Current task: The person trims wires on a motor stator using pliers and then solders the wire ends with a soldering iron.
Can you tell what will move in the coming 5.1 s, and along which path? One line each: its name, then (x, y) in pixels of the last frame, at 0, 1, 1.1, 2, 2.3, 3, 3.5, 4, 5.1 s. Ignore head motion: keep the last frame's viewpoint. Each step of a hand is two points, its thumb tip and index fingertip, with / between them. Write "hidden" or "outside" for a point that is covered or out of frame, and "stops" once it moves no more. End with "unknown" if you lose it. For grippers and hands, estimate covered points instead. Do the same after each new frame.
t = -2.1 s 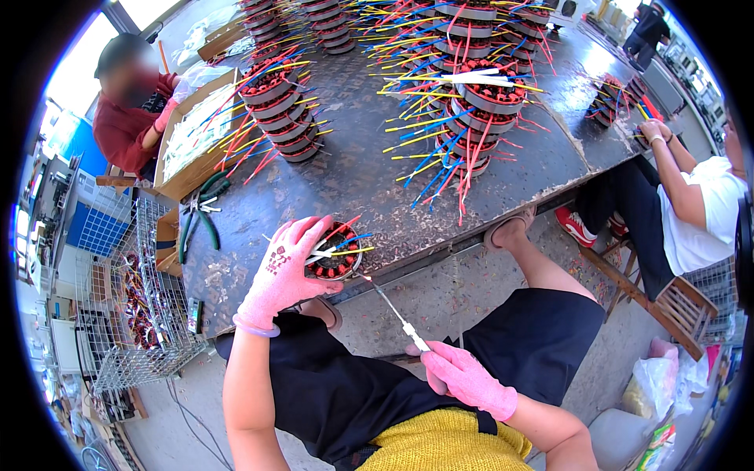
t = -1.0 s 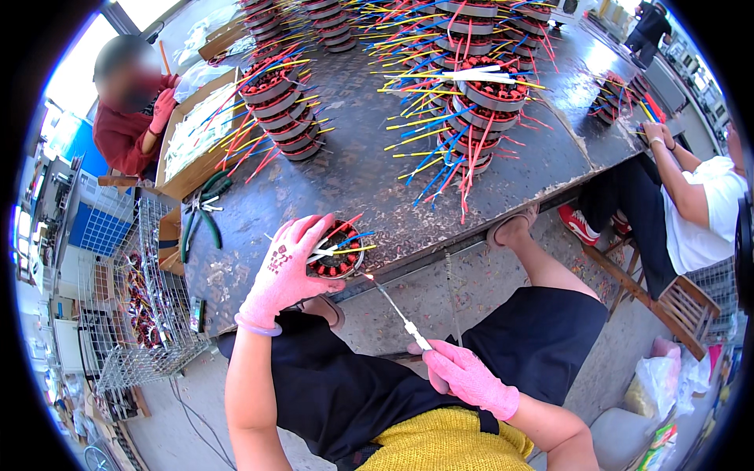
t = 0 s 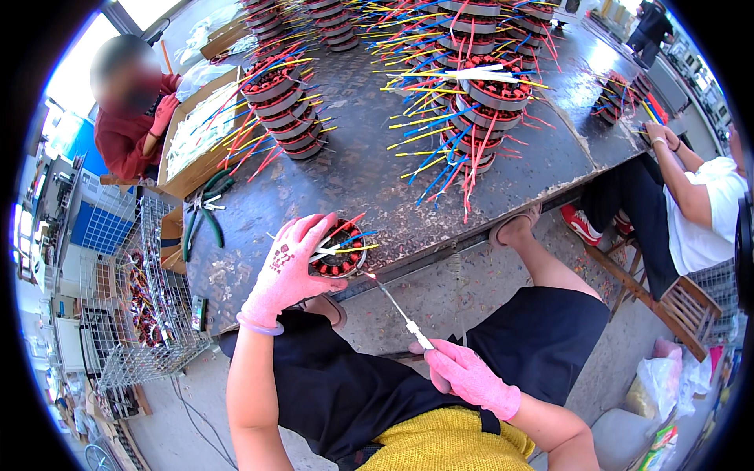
soldering torch with thin metal nozzle and white body: (418, 334) (418, 333) (418, 334) (418, 334) (418, 334) (432, 330) (434, 334) (438, 339) (442, 335)
right hand: (430, 355)/(412, 352) (430, 355)/(413, 352) (429, 355)/(413, 352) (429, 355)/(413, 351) (428, 355)/(411, 350) (444, 350)/(424, 347) (456, 352)/(426, 360) (461, 355)/(438, 371) (460, 352)/(432, 355)

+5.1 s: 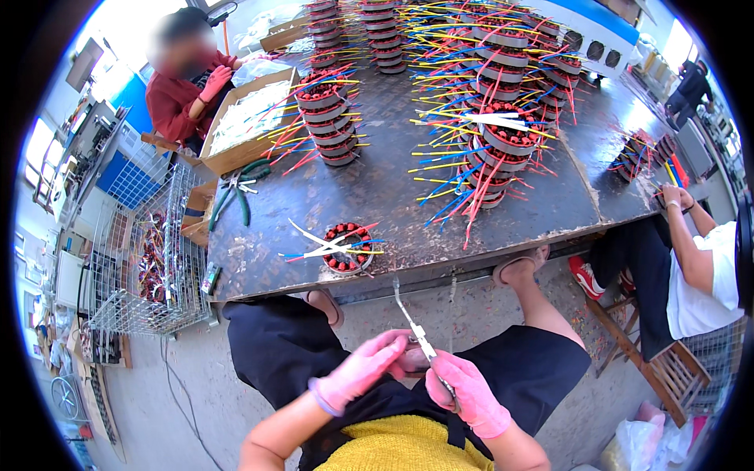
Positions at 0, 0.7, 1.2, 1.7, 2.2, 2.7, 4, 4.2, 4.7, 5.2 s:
motor stator with red coils and colored wires: (348, 248) (348, 248) (324, 228) (317, 245) (318, 248) (338, 258) stops
soldering torch with thin metal nozzle and white body: (424, 343) (422, 336) (443, 328) (454, 324) (443, 326) (424, 336) (413, 337) stops
left hand: (398, 339)/(415, 335) (349, 283)/(349, 218) (323, 264)/(322, 209) (275, 251)/(322, 223) (330, 289)/(326, 214) (338, 289)/(347, 227) unknown
right hand: (437, 359)/(412, 358) (426, 356)/(414, 349) (451, 352)/(433, 347) (457, 348)/(443, 342) (450, 348)/(434, 342) (428, 358)/(415, 350) (420, 357)/(406, 352) stops

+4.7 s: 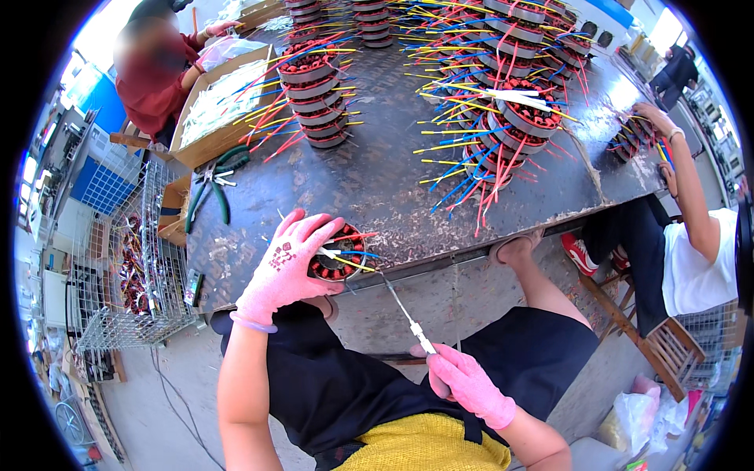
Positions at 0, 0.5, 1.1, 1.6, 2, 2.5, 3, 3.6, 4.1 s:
motor stator with red coils and colored wires: (336, 252) (336, 253) (334, 252) hidden hidden hidden (337, 253) (320, 291) (341, 322)
soldering torch with thin metal nozzle and white body: (422, 337) (421, 338) (419, 337) (419, 337) (419, 337) (419, 336) (426, 336) (469, 323) (480, 322)
right hand: (431, 359)/(414, 353) (432, 360)/(413, 353) (432, 360)/(411, 354) (432, 359)/(411, 354) (431, 359)/(412, 354) (430, 360)/(411, 353) (437, 358)/(417, 353) (483, 341)/(482, 364) (491, 343)/(490, 369)

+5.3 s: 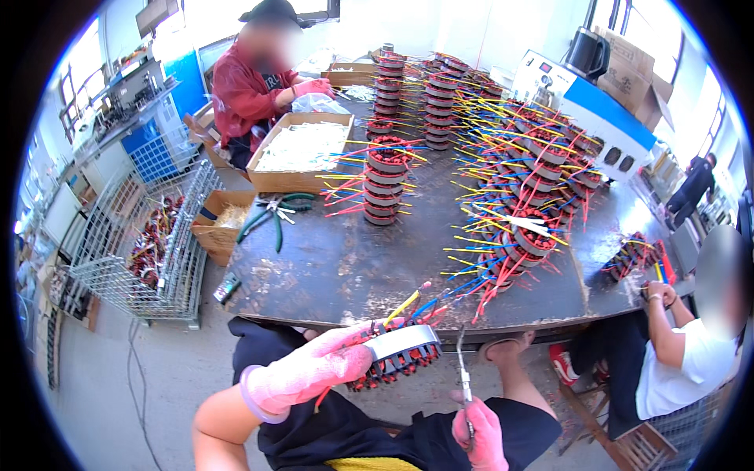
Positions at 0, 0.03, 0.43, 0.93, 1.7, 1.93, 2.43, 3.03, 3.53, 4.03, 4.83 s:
motor stator with red coils and colored wires: (396, 356) (397, 353) (398, 351) (399, 359) (389, 359) (390, 361) (383, 341) (366, 309) stops
soldering torch with thin metal nozzle and white body: (465, 385) (466, 385) (467, 385) (466, 385) (465, 385) (465, 386) (462, 385) (424, 387) stops
left hand: (364, 355)/(395, 328) (366, 356)/(394, 326) (374, 363)/(398, 318) (363, 359)/(383, 330) (349, 324)/(396, 330) (348, 322)/(394, 331) (366, 381)/(392, 311) (354, 339)/(379, 289) stops
right hand: (470, 403)/(451, 398) (470, 403)/(451, 398) (473, 402)/(452, 397) (473, 402)/(452, 397) (471, 403)/(451, 397) (472, 403)/(451, 397) (468, 405)/(448, 397) (429, 408)/(414, 401) (423, 406)/(408, 402) stops

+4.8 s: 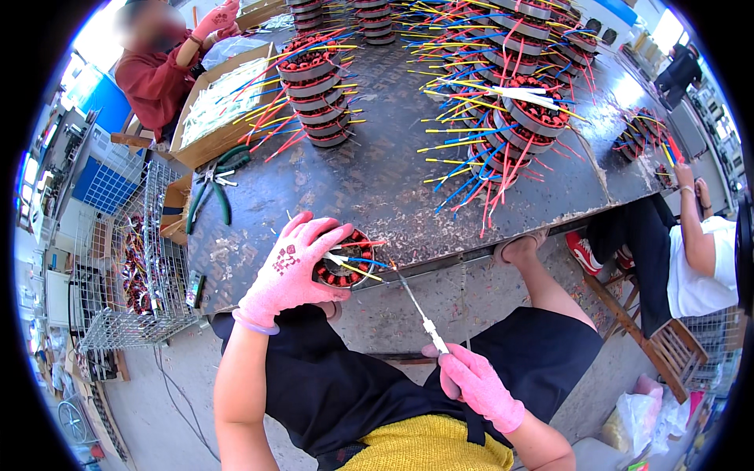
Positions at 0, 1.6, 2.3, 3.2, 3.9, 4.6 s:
motor stator with red coils and colored wires: (343, 259) (343, 258) hidden (310, 254) (312, 284) (334, 271)
soldering torch with thin metal nozzle and white body: (434, 333) (431, 334) (430, 333) (462, 319) (467, 313) (459, 320)
right hand: (445, 359)/(425, 356) (442, 358)/(422, 355) (441, 358)/(421, 353) (468, 344)/(455, 349) (477, 338)/(462, 342) (468, 349)/(451, 338)

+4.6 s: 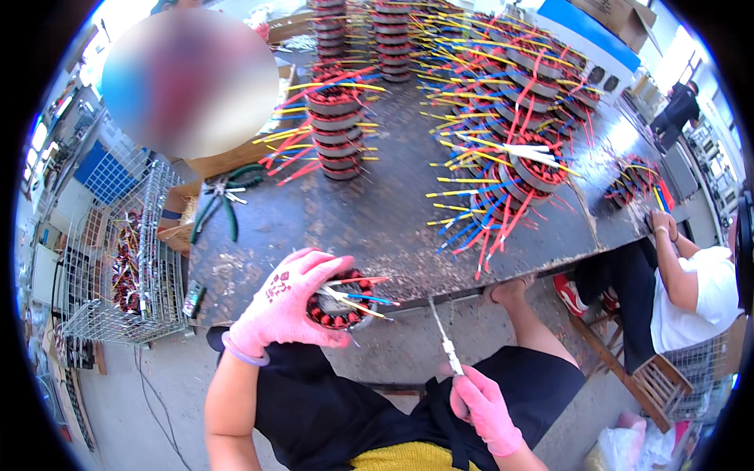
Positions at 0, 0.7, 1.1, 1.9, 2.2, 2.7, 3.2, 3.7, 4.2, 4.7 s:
soldering torch with thin metal nozzle and white body: (451, 354) (428, 355) stops
left hand: (344, 345)/(349, 260) (334, 327)/(353, 262) stops
right hand: (459, 381)/(442, 371) (438, 378)/(421, 374) (437, 379)/(418, 374) stops

